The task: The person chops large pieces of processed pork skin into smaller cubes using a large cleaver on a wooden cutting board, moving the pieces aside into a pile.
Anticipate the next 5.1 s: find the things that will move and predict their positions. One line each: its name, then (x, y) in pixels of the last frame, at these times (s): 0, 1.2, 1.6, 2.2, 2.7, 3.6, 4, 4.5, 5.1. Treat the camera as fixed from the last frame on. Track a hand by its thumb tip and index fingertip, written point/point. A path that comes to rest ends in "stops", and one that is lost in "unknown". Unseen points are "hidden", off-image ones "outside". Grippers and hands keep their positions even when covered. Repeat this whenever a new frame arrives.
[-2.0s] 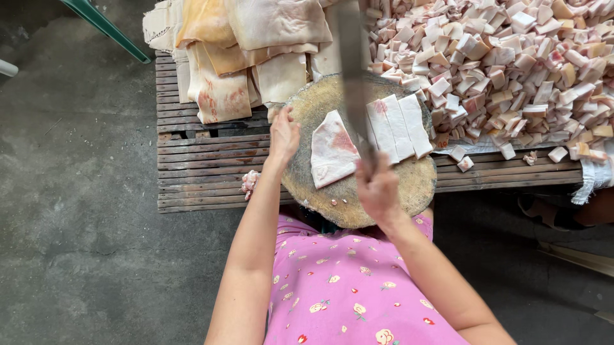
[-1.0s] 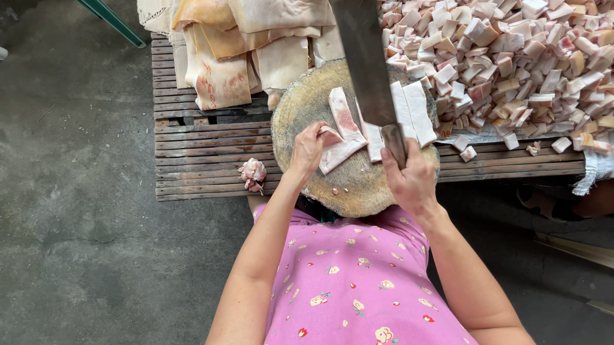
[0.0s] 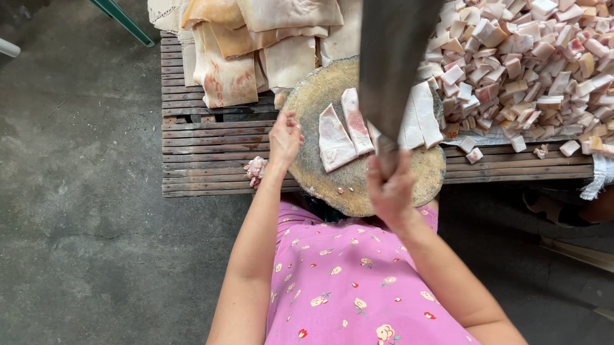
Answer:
large steel cleaver: (393, 72) (334, 134) (369, 127) (398, 127) (426, 121) (433, 122) (401, 103) (433, 59) (411, 77)
tapered piece of pork skin: (335, 141) (321, 152) (305, 143) (315, 133) (324, 109) (393, 115) (394, 114) (386, 117) (381, 121)
bunch of pork skin strips: (416, 120) (416, 120) (416, 120) (375, 122) (353, 137) (336, 131) stops
left hand: (297, 127)/(294, 115) (319, 153)/(319, 149) (300, 132)/(305, 136) (314, 134)/(309, 131) (333, 128)/(329, 116) (370, 118)/(364, 110) (368, 118)/(364, 110) (364, 113)/(364, 107) (369, 120)/(366, 114)
right hand: (369, 162)/(377, 155) (352, 185)/(364, 179) (390, 186)/(397, 187) (399, 183)/(410, 184) (423, 181)/(431, 180) (432, 177)/(439, 177) (403, 147)/(416, 149) (430, 138)/(441, 135) (415, 149)/(424, 149)

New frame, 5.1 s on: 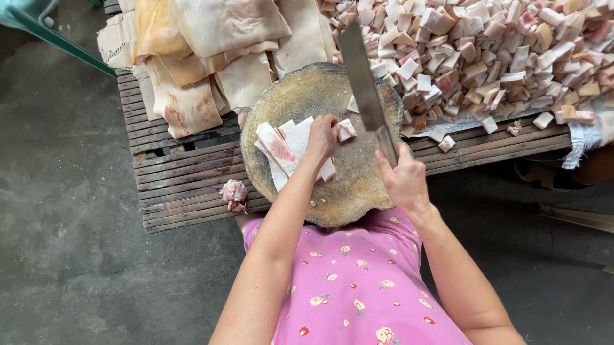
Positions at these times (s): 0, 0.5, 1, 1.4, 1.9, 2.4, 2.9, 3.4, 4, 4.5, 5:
large steel cleaver: (363, 84) (339, 111) (410, 108) (406, 122) (406, 118) (406, 126) (400, 130) (361, 106) (355, 104) (392, 64) (362, 74)
long pork skin strip: hidden hidden hidden hidden hidden (319, 153) (347, 121) (345, 127) (343, 126) (346, 128) (348, 130)
left hand: (339, 127)/(335, 122) (338, 128)/(335, 120) (348, 118)/(341, 100) (367, 128)/(365, 115) (353, 21)/(348, 12) (324, 138)/(313, 129) (328, 124)/(321, 116) (321, 132)/(316, 128) (325, 131)/(321, 125) (329, 130)/(325, 125) (330, 131)/(326, 127)
right hand: (379, 155)/(390, 152) (359, 164)/(371, 162) (414, 156)/(413, 162) (406, 179)/(415, 181) (408, 175)/(419, 169) (407, 182)/(418, 174) (402, 181)/(413, 174) (374, 153)/(388, 148) (369, 152)/(383, 143) (381, 144)/(391, 142) (378, 149)/(388, 149)

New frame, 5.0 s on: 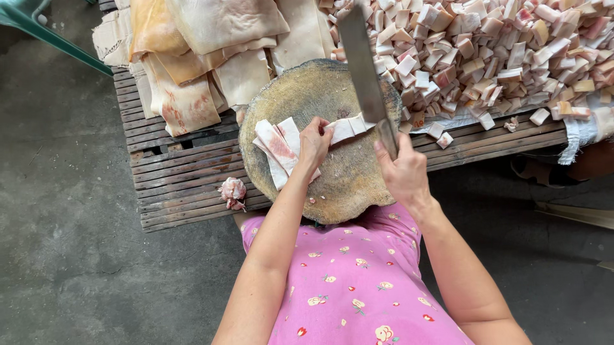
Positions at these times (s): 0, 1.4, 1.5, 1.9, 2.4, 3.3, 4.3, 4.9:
large steel cleaver: (363, 72) (343, 94) (356, 87) (400, 106) (378, 110) (401, 112) (389, 118) (445, 54)
handful of pork skin cubes: hidden (370, 122) (370, 122) (370, 122) (370, 122) (370, 122) (377, 107) hidden
left hand: (330, 129)/(325, 125) (337, 143)/(335, 136) (332, 135)/(330, 122) (344, 136)/(343, 127) (340, 124)/(334, 122) (348, 149)/(330, 123) (366, 138)/(358, 95) (382, 12)/outside
right hand: (378, 146)/(388, 147) (354, 144)/(361, 145) (368, 144)/(370, 146) (400, 164)/(410, 160) (391, 171)/(400, 166) (405, 171)/(415, 167) (394, 174)/(396, 172) (423, 134)/(427, 135)

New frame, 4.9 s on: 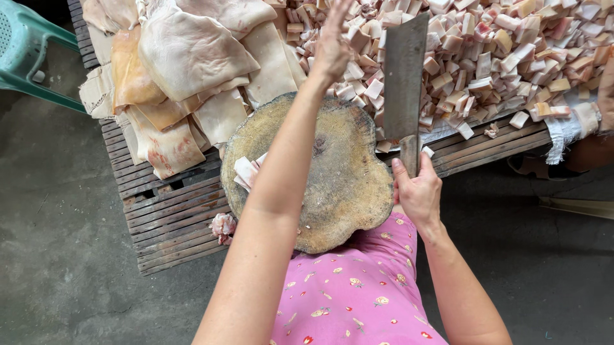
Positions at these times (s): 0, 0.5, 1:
large steel cleaver: (404, 81) (368, 144) (368, 148)
long pork skin strip: hidden (287, 177) (310, 161)
left hand: (343, 42)/outside (278, 156)/(267, 143) (305, 157)/(303, 154)
right hand: (393, 162)/(399, 160) (378, 198)/(390, 191) (381, 203)/(392, 199)

